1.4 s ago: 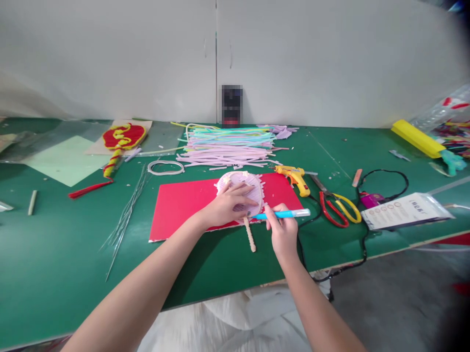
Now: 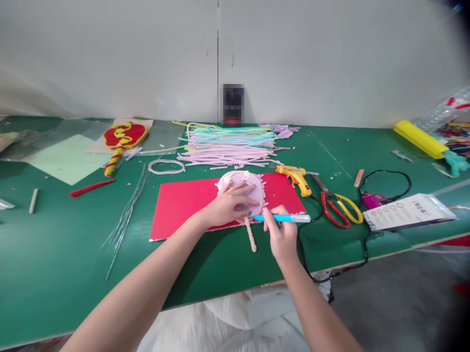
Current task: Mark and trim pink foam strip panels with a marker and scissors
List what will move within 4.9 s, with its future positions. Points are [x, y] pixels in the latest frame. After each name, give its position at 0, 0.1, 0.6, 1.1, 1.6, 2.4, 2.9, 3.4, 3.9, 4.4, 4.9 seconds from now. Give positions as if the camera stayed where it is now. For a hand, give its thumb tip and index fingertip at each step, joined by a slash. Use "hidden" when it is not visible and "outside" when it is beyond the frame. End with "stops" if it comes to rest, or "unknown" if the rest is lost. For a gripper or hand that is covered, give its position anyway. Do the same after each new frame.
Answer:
blue marker pen: [281, 218] [277, 217] [277, 217] [279, 215] [285, 218] [285, 216] [287, 217] [283, 215] [283, 219] [285, 218] [294, 218]
left hand: [249, 212]/[258, 205] [249, 212]/[258, 205] [249, 213]/[258, 206] [249, 212]/[258, 206] [249, 212]/[257, 206] [248, 213]/[257, 206] [247, 212]/[257, 206] [247, 213]/[257, 206] [248, 212]/[257, 206] [248, 213]/[257, 206] [241, 196]/[245, 198]
right hand: [266, 210]/[269, 224] [264, 210]/[267, 224] [264, 210]/[268, 224] [267, 208]/[271, 223] [269, 208]/[272, 224] [272, 206]/[271, 217] [274, 205]/[273, 215] [270, 205]/[270, 214] [269, 209]/[271, 221] [271, 209]/[273, 221] [279, 206]/[282, 212]

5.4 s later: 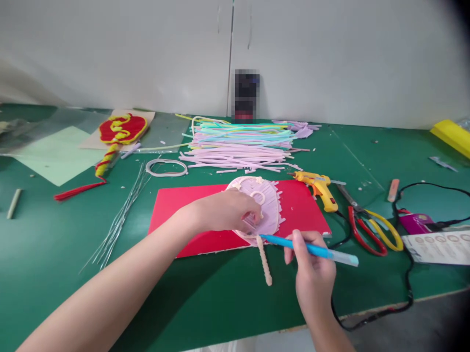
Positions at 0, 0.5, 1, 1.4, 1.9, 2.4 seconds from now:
blue marker pen: [307, 248] [289, 246] [284, 246] [285, 246] [288, 251] [299, 254]
right hand: [294, 234]/[291, 247] [274, 238]/[274, 250] [268, 239]/[268, 247] [269, 238]/[270, 249] [272, 241]/[272, 254] [281, 240]/[282, 254]

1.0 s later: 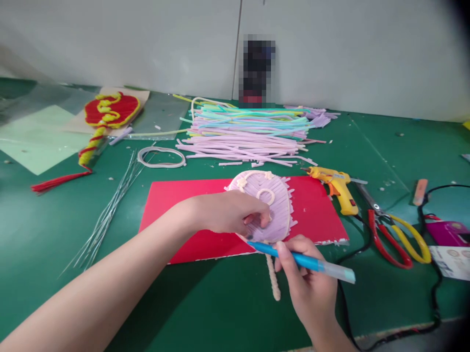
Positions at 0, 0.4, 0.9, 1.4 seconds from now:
blue marker pen: [298, 258] [299, 258] [304, 265] [317, 271]
right hand: [278, 249]/[277, 258] [280, 247]/[280, 259] [283, 251]/[283, 266] [294, 250]/[295, 269]

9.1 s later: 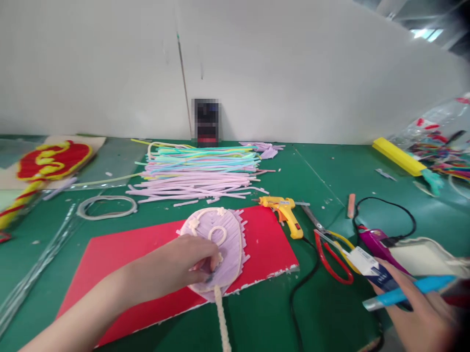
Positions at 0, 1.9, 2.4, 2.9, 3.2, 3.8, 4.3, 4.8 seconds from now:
blue marker pen: hidden hidden hidden [351, 242] [351, 243] [319, 245] [318, 243] [315, 240]
left hand: [201, 272]/[211, 277] [200, 219]/[204, 222] [200, 224]/[204, 225] [202, 231]/[204, 237] [204, 232]/[206, 237] [224, 250]/[220, 259] stops

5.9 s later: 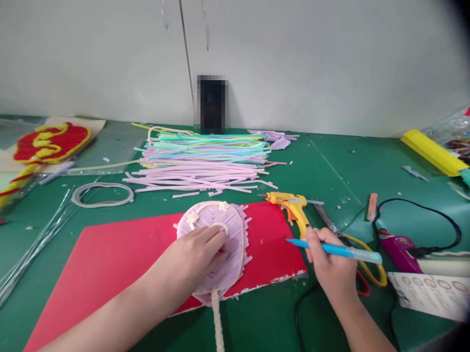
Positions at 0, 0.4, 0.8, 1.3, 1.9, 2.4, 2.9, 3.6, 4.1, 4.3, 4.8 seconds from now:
blue marker pen: [333, 249] [326, 277] [322, 259] [323, 226] [324, 237] [321, 243] [321, 254] [332, 256] [372, 275] [371, 305] [277, 311]
left hand: [222, 247]/[218, 257] [222, 247]/[219, 257] [221, 247]/[218, 256] [221, 246]/[218, 257] [221, 247]/[218, 258] [222, 246]/[217, 258] [223, 248]/[218, 258] [222, 246]/[217, 257] [218, 252]/[218, 258] [211, 263]/[218, 266] [215, 272]/[227, 276]
right hand: [307, 231]/[313, 256] [302, 256]/[301, 253] [299, 243]/[308, 258] [305, 212]/[309, 236] [301, 223]/[307, 250] [297, 228]/[307, 252] [294, 239]/[301, 262] [306, 239]/[318, 269] [335, 244]/[338, 279] [331, 266]/[327, 294] [249, 284]/[249, 312]

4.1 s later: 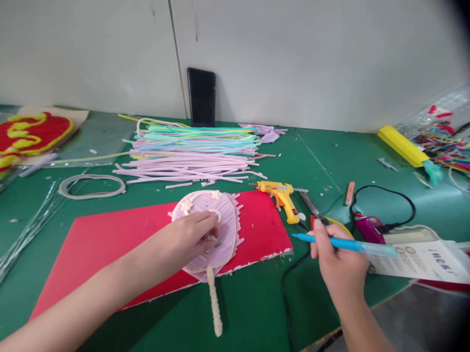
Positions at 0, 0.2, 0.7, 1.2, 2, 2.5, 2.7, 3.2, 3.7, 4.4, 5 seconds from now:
blue marker pen: [344, 244] [340, 265] [265, 278] [262, 281] [266, 270] [284, 285] [279, 280] [273, 278] [277, 281] [268, 286] [266, 287]
left hand: [213, 236]/[213, 241] [206, 244]/[213, 247] [210, 253]/[221, 256] [211, 255]/[221, 257] [211, 253]/[221, 257] [216, 253]/[226, 253] [214, 252]/[232, 249] [217, 258]/[230, 252] stops
right hand: [315, 222]/[317, 251] [310, 238]/[307, 263] [241, 259]/[241, 282] [236, 262]/[241, 288] [246, 253]/[250, 281] [264, 257]/[259, 275] [260, 253]/[256, 274] [255, 257]/[253, 274] [257, 256]/[254, 277] [247, 263]/[243, 283] [246, 266]/[242, 285]

